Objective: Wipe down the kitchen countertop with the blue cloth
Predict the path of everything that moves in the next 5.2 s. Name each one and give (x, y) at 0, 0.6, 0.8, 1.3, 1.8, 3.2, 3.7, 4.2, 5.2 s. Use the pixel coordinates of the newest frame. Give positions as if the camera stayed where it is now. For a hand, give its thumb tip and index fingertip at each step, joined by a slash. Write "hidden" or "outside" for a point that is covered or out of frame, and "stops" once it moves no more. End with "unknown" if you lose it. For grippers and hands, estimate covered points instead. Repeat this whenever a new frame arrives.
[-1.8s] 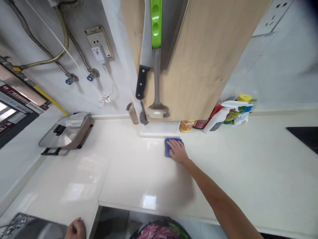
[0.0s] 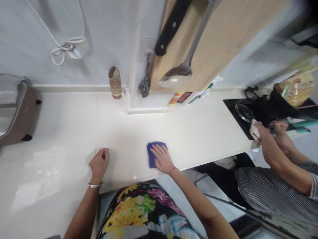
blue cloth: (157, 155) (139, 130) (138, 123) (136, 137) (154, 163) (195, 112) (179, 116) (167, 146) (209, 137)
right hand: (156, 161)/(151, 149) (138, 135)/(133, 126) (136, 127)/(132, 119) (133, 142)/(130, 132) (153, 167)/(149, 156) (192, 111)/(196, 108) (175, 118)/(178, 111) (162, 150)/(163, 139) (204, 135)/(210, 132)

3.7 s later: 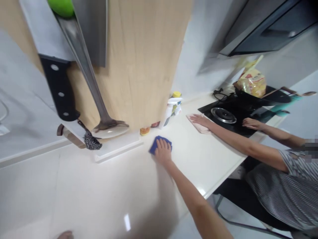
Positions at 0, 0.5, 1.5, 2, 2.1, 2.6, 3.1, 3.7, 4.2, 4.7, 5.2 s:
blue cloth: (160, 145) (154, 196) (201, 161) (163, 139) (159, 138) (152, 155) (143, 207) (150, 166) (155, 140) (170, 141) (204, 162)
right hand: (157, 149)/(158, 140) (150, 203)/(146, 187) (195, 160)/(200, 153) (159, 140)/(161, 133) (154, 139)/(156, 132) (150, 159)/(148, 150) (142, 217)/(135, 200) (148, 172)/(145, 160) (152, 144)/(152, 136) (167, 144)/(168, 137) (199, 164)/(202, 155)

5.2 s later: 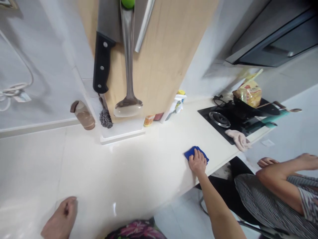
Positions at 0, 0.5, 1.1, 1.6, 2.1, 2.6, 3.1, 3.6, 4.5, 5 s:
blue cloth: (196, 155) (190, 174) (141, 194) (164, 186) (135, 173) (147, 146) (169, 144) (183, 167) (129, 205) (119, 170)
left hand: (73, 200)/(72, 200) (74, 201)/(76, 199) (74, 203)/(76, 199) (74, 202)/(75, 199) (74, 203)/(76, 200) (74, 205)/(75, 203) stops
right hand: (193, 156)/(196, 150) (186, 175)/(191, 167) (134, 200)/(137, 183) (161, 191)/(162, 178) (130, 180)/(131, 166) (144, 150)/(145, 140) (165, 145)/(167, 138) (180, 170)/(182, 160) (130, 215)/(119, 200) (118, 176)/(112, 164)

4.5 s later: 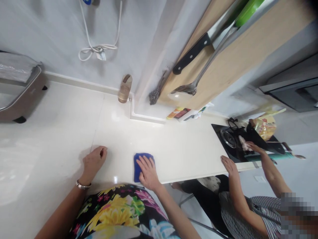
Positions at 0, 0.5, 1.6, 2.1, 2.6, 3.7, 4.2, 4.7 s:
blue cloth: (144, 167) (140, 140) (182, 163) (165, 172) (135, 163) (151, 130) (167, 135) (148, 140)
right hand: (142, 174)/(137, 161) (137, 145)/(135, 134) (180, 165)/(183, 157) (163, 178)/(162, 165) (133, 170)/(126, 158) (149, 133)/(148, 125) (165, 135)/(167, 130) (145, 141)/(148, 133)

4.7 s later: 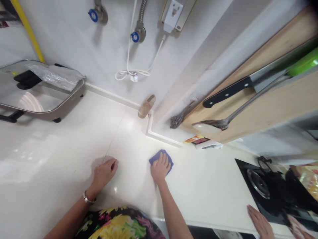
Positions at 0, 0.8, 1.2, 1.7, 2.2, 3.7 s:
blue cloth: (161, 161) (136, 132) (136, 127) (119, 155) (122, 174) (134, 170)
left hand: (115, 163)/(116, 163) (115, 165)/(117, 166) (115, 165)/(117, 166) (103, 161)/(107, 158) (125, 173)/(128, 165) (140, 174)/(142, 163)
right hand: (158, 161)/(162, 153) (133, 136)/(132, 127) (133, 129)/(133, 121) (112, 162)/(112, 149) (160, 188)/(157, 179) (174, 201)/(174, 192)

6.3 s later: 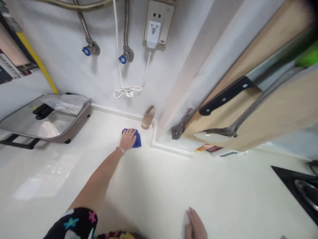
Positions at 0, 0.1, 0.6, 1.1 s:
blue cloth: (132, 138) (131, 145) (124, 187) (96, 219)
left hand: (136, 136)/(137, 130) (135, 143)/(136, 137) (129, 186)/(132, 174) (100, 217)/(108, 200)
right hand: (186, 226)/(188, 212) (189, 226)/(189, 213) (191, 228)/(190, 216) (192, 230)/(191, 218)

